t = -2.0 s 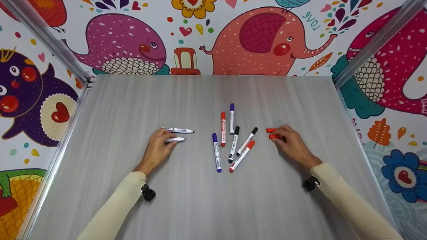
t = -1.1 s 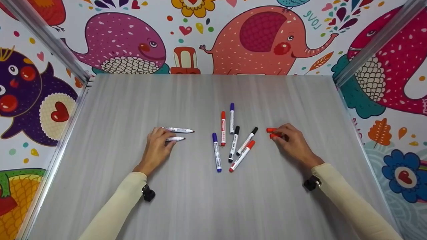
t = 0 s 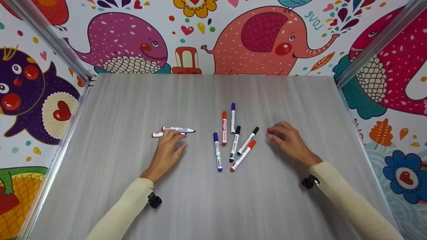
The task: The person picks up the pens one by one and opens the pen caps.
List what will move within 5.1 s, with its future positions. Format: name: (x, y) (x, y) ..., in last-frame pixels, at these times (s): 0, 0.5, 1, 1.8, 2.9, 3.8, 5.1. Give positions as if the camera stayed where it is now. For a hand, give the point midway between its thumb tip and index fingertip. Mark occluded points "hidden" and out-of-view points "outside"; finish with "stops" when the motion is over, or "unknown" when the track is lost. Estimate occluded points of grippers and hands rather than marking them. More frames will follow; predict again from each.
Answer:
white marker with blue end: (218, 153) (218, 153) (218, 153) (218, 153) (218, 153) (218, 154) (224, 161)
blue marker cap: (216, 137) (216, 137) (216, 137) (216, 137) (216, 137) (215, 137) (225, 139)
left hand: (186, 144) (192, 150) (198, 154) (208, 162) (219, 165) (221, 165) (226, 169)
right hand: (268, 138) (259, 138) (252, 139) (240, 142) (222, 142) (214, 141) (223, 143)

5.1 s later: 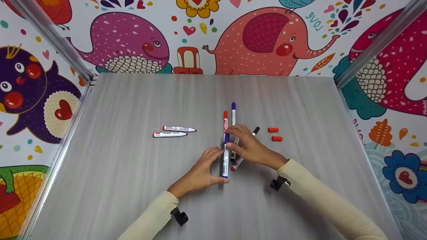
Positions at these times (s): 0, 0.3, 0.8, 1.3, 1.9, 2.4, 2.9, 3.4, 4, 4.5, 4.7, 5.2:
white marker with blue end: (225, 160) (229, 163) (226, 158) (226, 152) (225, 151) (226, 151) (226, 151) (230, 151) (231, 148) stops
blue marker cap: (227, 138) (230, 142) (235, 140) (239, 144) (243, 145) (244, 146) (244, 149) (246, 149) (245, 147) hidden hidden hidden
left hand: (227, 168) (230, 170) (230, 161) (230, 157) (232, 155) (233, 156) (232, 156) (236, 155) stops
right hand: (224, 142) (227, 145) (230, 144) (233, 147) (236, 150) (237, 151) stops

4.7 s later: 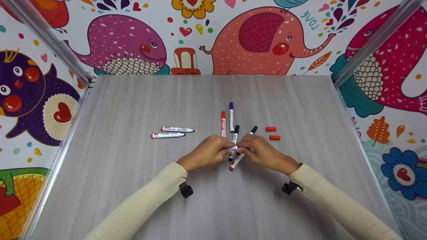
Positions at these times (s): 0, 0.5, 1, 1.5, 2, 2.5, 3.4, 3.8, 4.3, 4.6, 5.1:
white marker with blue end: (231, 149) (232, 148) (231, 147) (226, 142) (214, 138) (209, 143) (194, 143) (186, 144) (180, 145) (176, 145) (173, 144)
blue marker cap: hidden hidden hidden (248, 142) (255, 140) (258, 140) (266, 140) (269, 142) (273, 143) (274, 142) (276, 141)
left hand: (233, 154) (233, 154) (234, 152) (230, 146) (222, 144) (217, 148) (201, 148) (193, 149) (185, 149) (182, 149) (179, 148)
right hand: (234, 154) (235, 154) (235, 152) (243, 147) (249, 146) (252, 147) (264, 145) (268, 148) (270, 148) (272, 147) (274, 146)

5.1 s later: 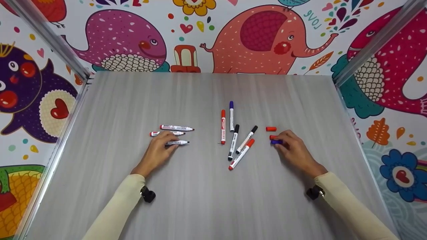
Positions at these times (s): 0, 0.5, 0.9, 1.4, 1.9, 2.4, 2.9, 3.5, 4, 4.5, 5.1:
left hand: (178, 147) (178, 147) (176, 147) (175, 144) (175, 143) (176, 141) (182, 142) (194, 146) (202, 145) (211, 144) (219, 140)
right hand: (274, 146) (274, 146) (274, 145) (273, 144) (273, 143) (274, 142) (271, 140) (264, 139) (257, 136) (245, 132) (235, 126)

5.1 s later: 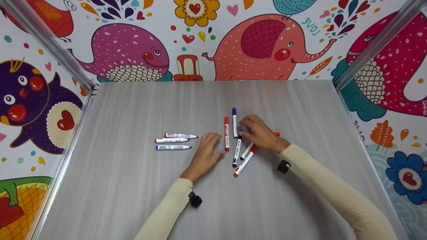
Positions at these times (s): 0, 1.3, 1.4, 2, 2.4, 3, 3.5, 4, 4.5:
red-labelled marker with red cap: (227, 133) (227, 133) (227, 133) (226, 137) (227, 140) (230, 146) (234, 151) (235, 152) (232, 155)
left hand: (223, 147) (230, 148) (230, 147) (228, 148) (227, 151) (231, 156) (234, 159) (237, 162) (234, 159)
right hand: (239, 132) (226, 126) (226, 125) (224, 127) (227, 129) (230, 135) (232, 137) (231, 137) (232, 143)

